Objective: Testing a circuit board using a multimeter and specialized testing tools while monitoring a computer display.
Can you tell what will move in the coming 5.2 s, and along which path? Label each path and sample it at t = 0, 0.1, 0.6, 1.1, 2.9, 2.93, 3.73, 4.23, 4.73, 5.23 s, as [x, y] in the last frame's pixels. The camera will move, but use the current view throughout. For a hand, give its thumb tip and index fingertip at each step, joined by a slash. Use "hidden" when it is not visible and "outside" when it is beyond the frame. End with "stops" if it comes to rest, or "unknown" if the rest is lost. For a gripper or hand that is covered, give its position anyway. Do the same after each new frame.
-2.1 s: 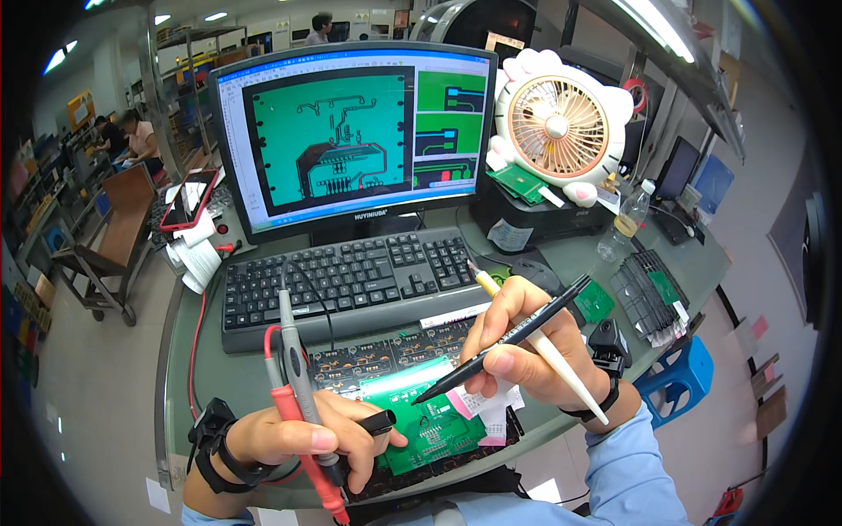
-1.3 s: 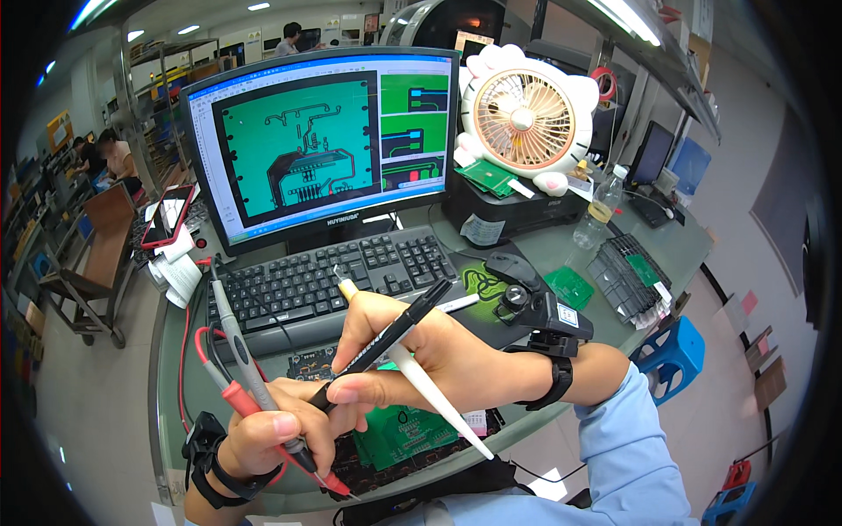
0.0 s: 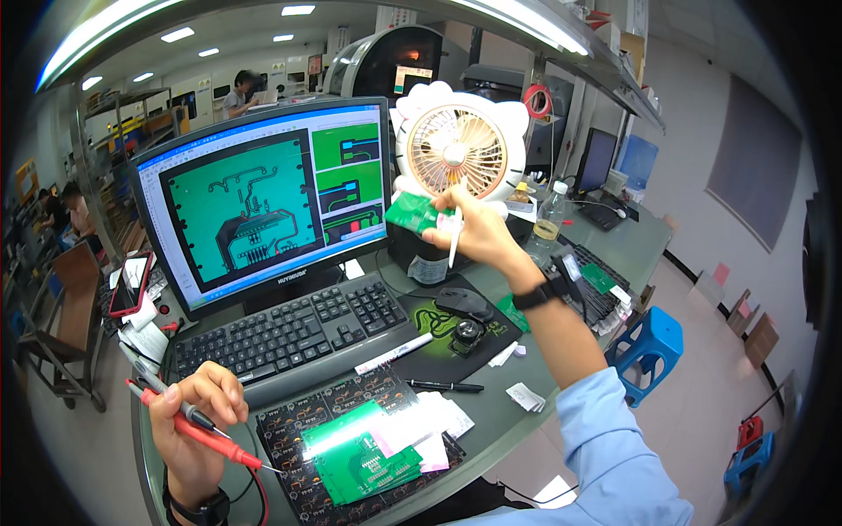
red multimeter probe: [200, 434] [203, 430] [231, 416] [302, 443] [218, 402] stops
grey multimeter probe: [175, 400] [178, 396] [205, 390] [264, 412] [199, 384] stops
white and yellow craft knife: [455, 234] [453, 213] [442, 283] [447, 310] [359, 452] [360, 452] [447, 390] [456, 397] stops
green circuit board: [360, 454] [360, 454] [360, 454] [360, 454] [349, 474] [348, 475] [372, 424] [378, 430] stops
pink and white paper slip: [408, 426] [408, 426] [408, 426] [408, 426] hidden hidden [328, 455] stops
left hand: [164, 380]/[229, 425] [165, 378]/[229, 420] [200, 370]/[242, 387] [340, 439]/[340, 426] [223, 378]/[240, 392] stops
right hand: [429, 238]/[444, 209] [429, 220]/[447, 194] [411, 287]/[415, 263] [414, 301]/[416, 301] [375, 494]/[323, 436] [376, 495]/[330, 439] [435, 454]/[411, 404] [446, 461]/[417, 414] [452, 463]/[412, 410] [447, 463]/[420, 413]

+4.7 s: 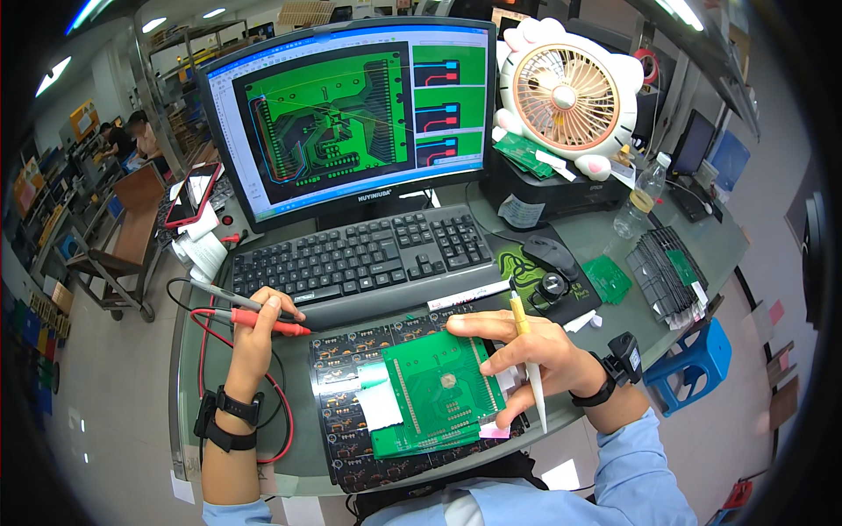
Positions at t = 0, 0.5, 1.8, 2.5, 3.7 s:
white and yellow craft knife: [530, 360] [535, 362] [534, 366] [535, 362] [625, 258]
green circuit board: [442, 381] [444, 382] [442, 383] [443, 379] [551, 281]
right hand: [507, 434]/[484, 367] [502, 433]/[492, 372] [498, 434]/[493, 373] [497, 427]/[492, 368] [580, 379]/[562, 167]

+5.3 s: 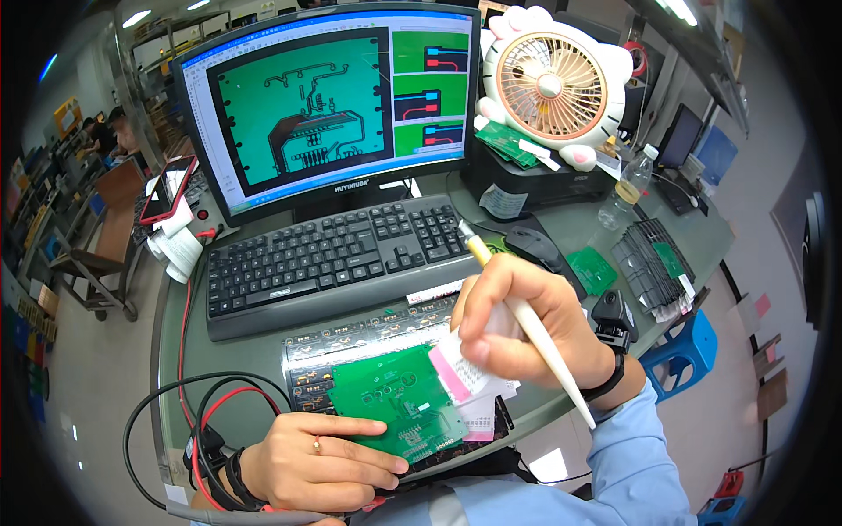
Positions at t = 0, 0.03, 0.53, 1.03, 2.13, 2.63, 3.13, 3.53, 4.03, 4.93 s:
red multimeter probe: [368, 504] [369, 502] [373, 497] [372, 497] [374, 494] [199, 330] [253, 320] [245, 316] [213, 315] [220, 329]
grey multimeter probe: [263, 518] [264, 516] [263, 509] [263, 506] [262, 511] [164, 309] [230, 288] [218, 287] [189, 286] [196, 292]
white and yellow craft knife: [533, 329] [535, 324] [527, 314] [526, 321] [492, 339] [474, 397] [390, 412] [419, 391] [511, 372] [516, 377]
green circuit board: [397, 405] [398, 403] [400, 399] [401, 399] [399, 401] [392, 407] [377, 432] [386, 406] [417, 399] [424, 407]
pink and white paper slip: [467, 362] [468, 358] [467, 336] [463, 343] [434, 372] hidden hidden hidden [349, 408] [355, 414]
left hand: [369, 525]/[355, 492] [369, 524]/[354, 493] [361, 523]/[358, 488] [346, 519]/[362, 491] [374, 511]/[354, 488] [171, 290]/[223, 309] [255, 295]/[276, 309] [242, 289]/[267, 300] [204, 274]/[228, 302] [213, 284]/[235, 318]
right hand: [465, 354]/[463, 337] [470, 342]/[468, 325] [470, 330]/[467, 314] [467, 335]/[467, 318] [440, 356]/[440, 335] [438, 438]/[425, 401] [393, 452]/[365, 395] [401, 450]/[340, 396] [477, 439]/[463, 386] [489, 447]/[470, 395]

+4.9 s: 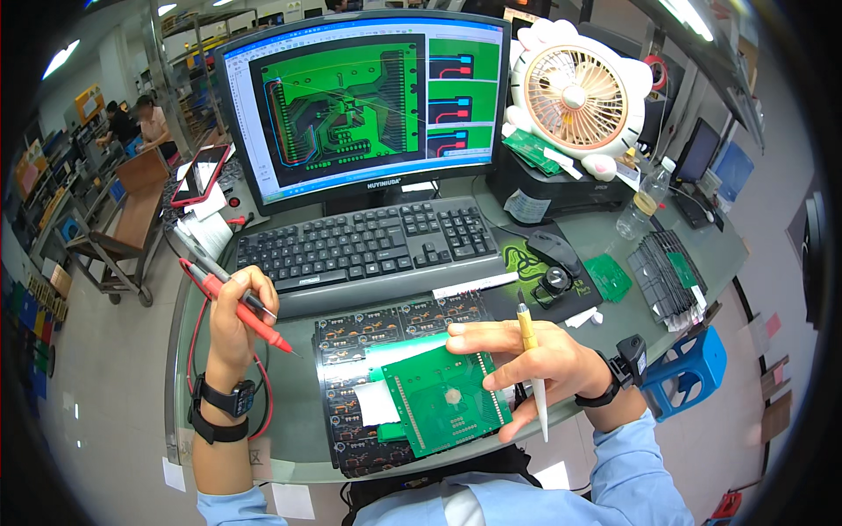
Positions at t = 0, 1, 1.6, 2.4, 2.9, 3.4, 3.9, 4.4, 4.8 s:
red multimeter probe: [245, 314] [245, 314] [245, 315] [242, 315] [240, 315] [288, 357] [282, 343] [303, 336] [298, 337]
grey multimeter probe: [224, 276] [228, 279] [228, 279] [226, 280] [224, 281] [297, 263] [511, 287] [518, 303] [561, 278]
white and yellow craft knife: [535, 371] [535, 370] [538, 370] [535, 373] [532, 369] [501, 333] [539, 303] [545, 323] [585, 292]
left hand: [242, 269]/[261, 305] [240, 271]/[262, 305] [241, 271]/[263, 306] [240, 273]/[257, 307] [240, 272]/[259, 309] [328, 337]/[323, 382] [302, 304]/[326, 345] [335, 346]/[315, 333] [331, 338]/[306, 320]
right hand: [506, 440]/[492, 387] [505, 438]/[492, 383] [505, 438]/[494, 385] [503, 439]/[492, 390] [502, 435]/[491, 385] [440, 379]/[420, 321] [453, 326]/[477, 305] [472, 325]/[482, 321] [525, 278]/[531, 291]

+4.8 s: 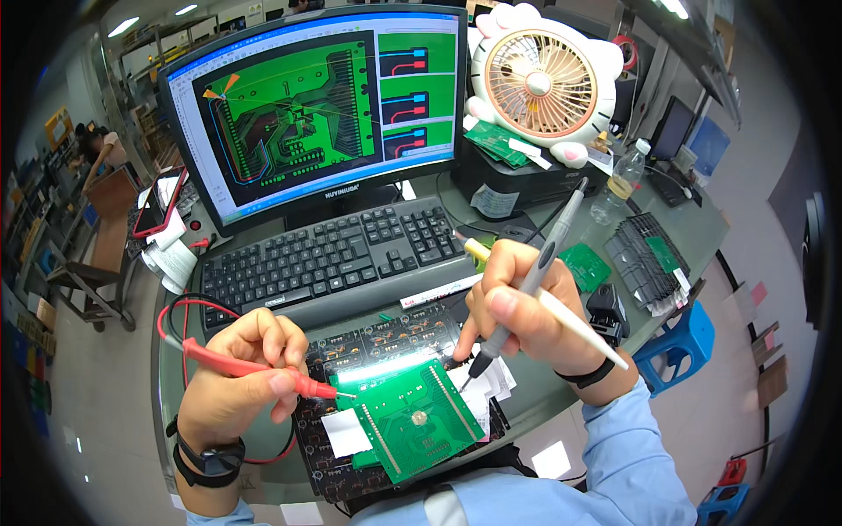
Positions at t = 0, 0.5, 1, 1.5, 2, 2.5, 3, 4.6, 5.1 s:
red multimeter probe: [258, 373] [272, 347] [277, 357] [281, 367] [277, 377] [276, 378] [275, 383] [224, 410] [232, 408]
grey multimeter probe: [525, 292] [474, 370] [473, 374] [485, 354] [508, 361] [510, 361] [511, 362] [201, 333] [227, 364]
white and yellow craft knife: [553, 305] [480, 375] [472, 377] [491, 367] [509, 372] [511, 375] [510, 376] [480, 390] [477, 356]
green circuit board: [416, 419] [416, 419] [416, 419] [416, 419] [416, 419] [416, 419] [416, 419] [417, 423] [399, 391]
left hand: [287, 375]/[267, 352] [286, 345]/[275, 336] unknown
right hand: [484, 297]/[493, 307] [425, 415]/[435, 387] [419, 418]/[430, 390] [430, 396]/[445, 377] [449, 395]/[465, 380] [451, 395]/[469, 379] [451, 399]/[467, 381] [469, 456]/[430, 381] [449, 424]/[430, 356]

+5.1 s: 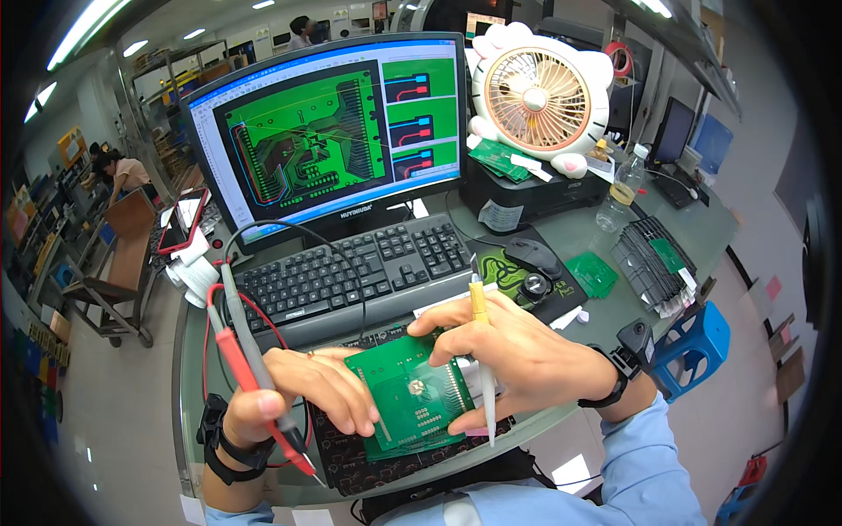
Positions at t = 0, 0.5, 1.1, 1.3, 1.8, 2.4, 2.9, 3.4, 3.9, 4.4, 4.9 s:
red multimeter probe: [259, 401] [282, 411] [282, 415] [287, 412] [286, 427] [286, 426] [294, 418] [294, 412] [293, 416] [294, 415] [299, 406]
grey multimeter probe: [257, 362] [269, 370] [263, 374] [269, 376] [260, 393] [266, 390] [276, 375] [277, 377] [273, 378] [273, 377] [287, 364]
white and yellow craft knife: [484, 358] [460, 356] [451, 335] [517, 296] [564, 309] [524, 342] [505, 313] [497, 331] [514, 362] [509, 363] [515, 338]
black marker pen: hidden hidden hidden [494, 325] [494, 325] [492, 341] [461, 300] [467, 346] [494, 353] [492, 356] [469, 329]
black marker cap: hidden hidden hidden [509, 332] [509, 332] [460, 351] [415, 366] [381, 395] [388, 403] [388, 404] [386, 384]
left hand: [272, 389]/[344, 432] [317, 412]/[357, 429] [323, 419]/[356, 432] [322, 423]/[361, 428] [327, 432]/[361, 433] [331, 428]/[364, 431] [329, 422]/[378, 416] [336, 409]/[380, 416] [338, 415]/[376, 422] [335, 412]/[373, 421] [331, 409]/[381, 412]
right hand: [460, 423]/[440, 357] [434, 416]/[422, 349] [419, 353]/[415, 332] [465, 293]/[464, 283] [512, 303]/[508, 292] [517, 347]/[514, 325] [445, 349]/[456, 317] [444, 394]/[447, 359] [455, 386]/[470, 367] [451, 392]/[464, 373] [458, 361]/[470, 327]

